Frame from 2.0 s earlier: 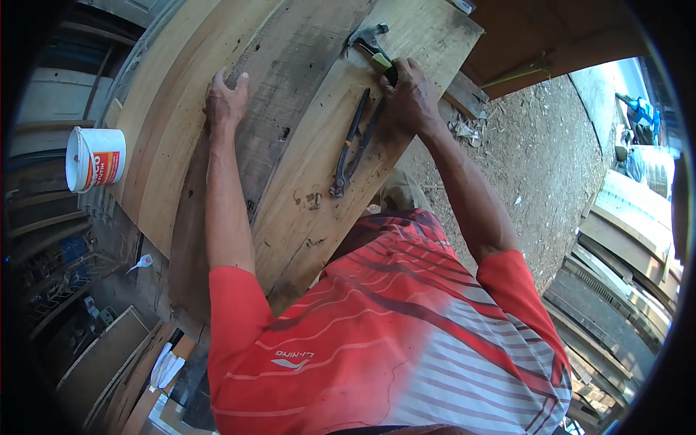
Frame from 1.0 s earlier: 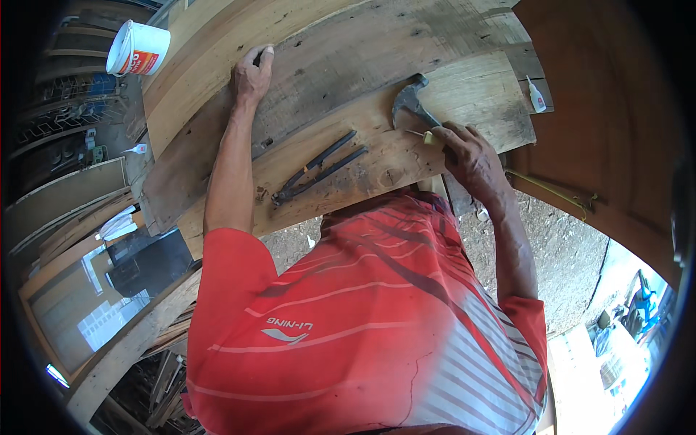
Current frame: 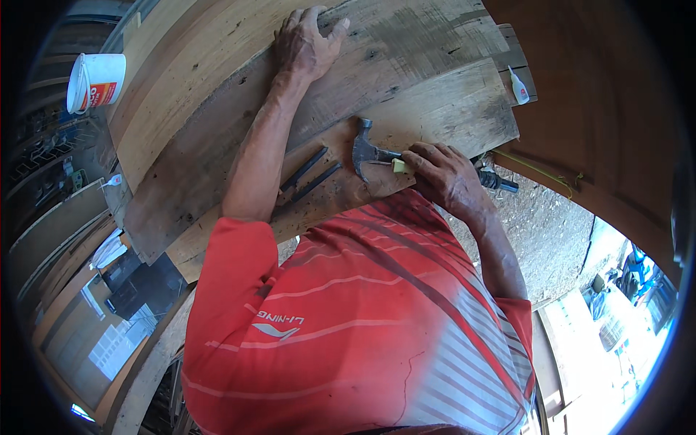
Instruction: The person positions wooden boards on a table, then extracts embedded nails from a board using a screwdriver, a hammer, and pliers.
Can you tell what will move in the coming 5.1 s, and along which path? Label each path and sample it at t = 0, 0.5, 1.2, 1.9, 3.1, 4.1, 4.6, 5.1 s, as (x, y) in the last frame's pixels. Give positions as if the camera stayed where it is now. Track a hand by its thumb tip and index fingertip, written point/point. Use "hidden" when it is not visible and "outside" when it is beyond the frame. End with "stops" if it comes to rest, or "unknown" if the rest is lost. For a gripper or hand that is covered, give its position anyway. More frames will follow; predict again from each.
claw hammer with black handle: (413, 163) (446, 165) (419, 181) (487, 166) (596, 168) (576, 189) (480, 144) (497, 160)
black and yellow-green screwdriver: (403, 167) (423, 159) (313, 96) (383, 48) (427, 76) (440, 83) (450, 63) (432, 46)
left hand: (347, 23)/(321, 10) (408, 181)/(432, 126) (331, 108)/(327, 74) (410, 50)/(409, 42) (452, 100)/(440, 81) (456, 106)/(448, 83) (469, 93)/(453, 82) (458, 64)/(439, 68)
right hand: (417, 183)/(406, 154) (408, 174)/(420, 132) (431, 198)/(440, 187) (475, 188)/(476, 183) (579, 170)/(572, 138) (557, 193)/(548, 176) (465, 163)/(465, 171) (484, 171)/(479, 178)

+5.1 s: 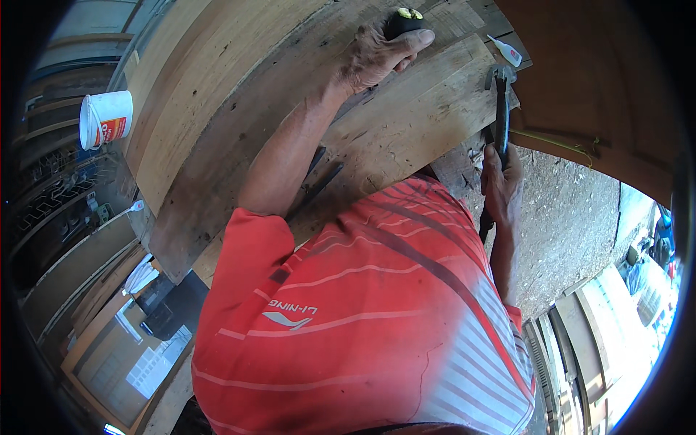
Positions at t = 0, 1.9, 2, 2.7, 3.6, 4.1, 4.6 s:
claw hammer with black handle: (501, 133) (476, 87) (504, 83) (520, 84) (445, 76) stops
black and yellow-green screwdriver: (401, 27) (392, 47) (397, 46) (395, 36) (359, 27) (364, 27) (367, 27)
small white glue bottle: (508, 52) (508, 52) (508, 52) (508, 52) (516, 54) (526, 15) outside
left hand: (431, 38)/(415, 47) (422, 71)/(411, 46) (421, 70)/(410, 45) (418, 53)/(412, 41) (379, 27)/(375, 29) (386, 29)/(375, 30) (387, 30)/(375, 29)
right hand: (489, 146)/(487, 155) (475, 123)/(481, 125) (495, 113)/(497, 119) (496, 97)/(499, 105) (481, 56)/(489, 46) (538, 16)/(525, 6) outside

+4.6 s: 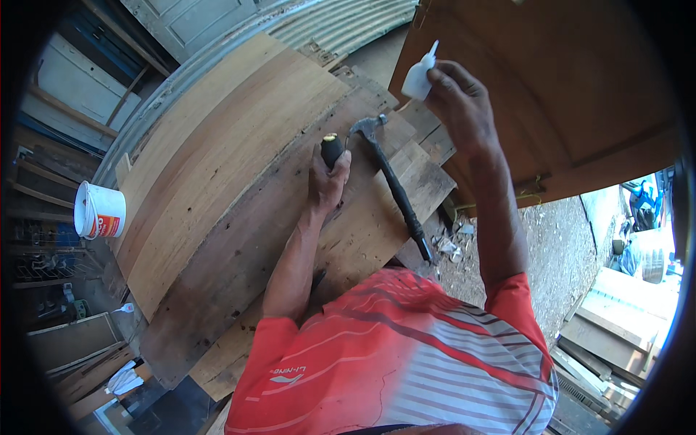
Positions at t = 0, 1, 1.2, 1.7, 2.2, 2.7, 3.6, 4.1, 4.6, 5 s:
claw hammer with black handle: (394, 183) (394, 183) (394, 184) (394, 178) (424, 168) (414, 159) (397, 171) (403, 181) stops
black and yellow-green screwdriver: (333, 152) (342, 157) (339, 157) (348, 147) (313, 152) (329, 156) (333, 160) (340, 145) (309, 162) (324, 181)
left hand: (348, 153)/(338, 152) (356, 159)/(345, 156) (355, 160)/(343, 156) (362, 154)/(353, 156) (333, 147)/(325, 151) (349, 156)/(332, 154) (354, 162)/(337, 159) (357, 140)/(346, 140) (322, 149)/(312, 141) (336, 181)/(321, 163)
right hand: (427, 76)/(415, 73) (414, 192)/(424, 171) (400, 225)/(413, 204) (397, 202)/(402, 186) (410, 190)/(411, 189) (404, 173)/(408, 173) (398, 186)/(413, 188) (398, 192)/(408, 201) (397, 189)/(405, 197) (397, 189)/(405, 196)

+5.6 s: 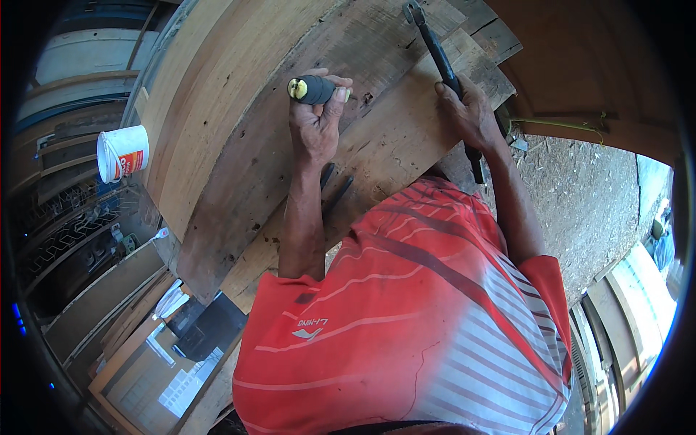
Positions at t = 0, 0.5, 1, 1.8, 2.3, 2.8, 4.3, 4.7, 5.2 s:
claw hammer with black handle: (447, 74) (448, 74) (443, 78) (411, 52) (326, 67) (349, 81) (462, 67) stops
black and yellow-green screwdriver: (321, 90) (323, 99) (323, 95) (327, 96) (331, 100) (335, 96) (331, 106) (313, 105) (321, 109)
left hand: (342, 91)/(327, 71) (344, 96)/(327, 79) (349, 92)/(338, 85) (351, 84)/(341, 78) (356, 98)/(347, 88) (359, 99)/(351, 90) (332, 102)/(322, 85) (325, 102)/(299, 86) (316, 107)/(305, 88)
right hand: (439, 85)/(448, 95) (440, 85)/(450, 95) (433, 86)/(445, 90) (345, 97)/(358, 60) (351, 126)/(371, 89) (365, 125)/(387, 95) (449, 78)/(456, 90) stops

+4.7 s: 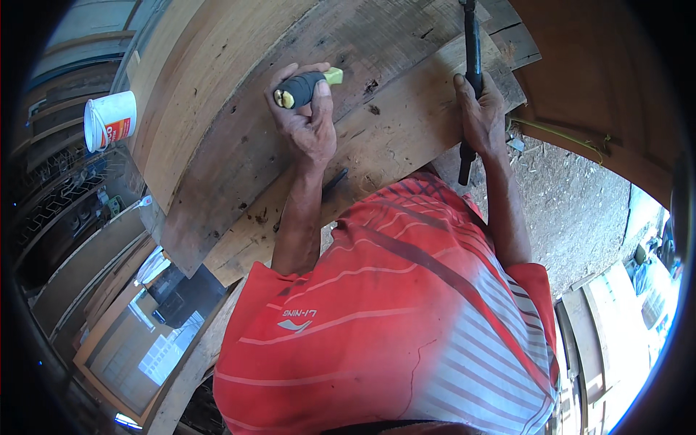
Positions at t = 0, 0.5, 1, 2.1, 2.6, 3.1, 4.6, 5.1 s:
black and yellow-green screwdriver: (308, 87) (316, 91) (322, 94) (316, 86) (313, 78) (332, 88) (304, 59) (334, 82)
left hand: (321, 85)/(295, 65) (311, 89)/(301, 67) (334, 94)/(311, 69) (314, 79)/(300, 71) (324, 74)/(302, 53) (346, 91)/(324, 60) (331, 64)/(312, 33) (359, 92)/(344, 56)

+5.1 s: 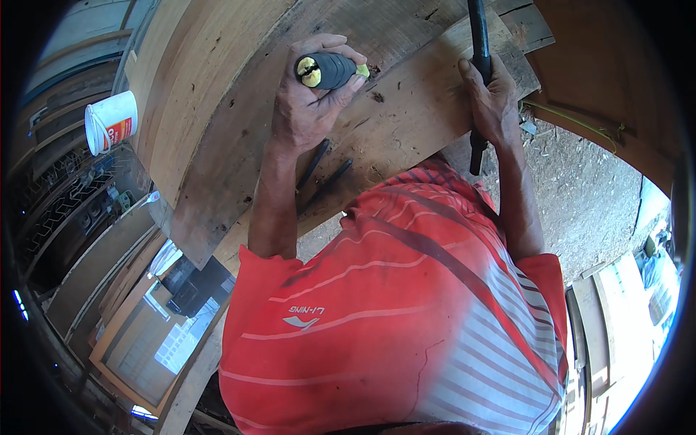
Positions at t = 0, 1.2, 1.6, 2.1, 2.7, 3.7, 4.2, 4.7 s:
black and yellow-green screwdriver: (332, 71) (327, 53) (332, 59) (341, 92) (305, 83) (318, 90) (317, 77) (328, 57)
left hand: (360, 80)/(341, 42) (353, 66)/(336, 31) (357, 72)/(341, 38) (366, 96)/(351, 66) (327, 78)/(296, 64) (335, 78)/(319, 78) (341, 72)/(306, 57) (363, 66)/(322, 9)

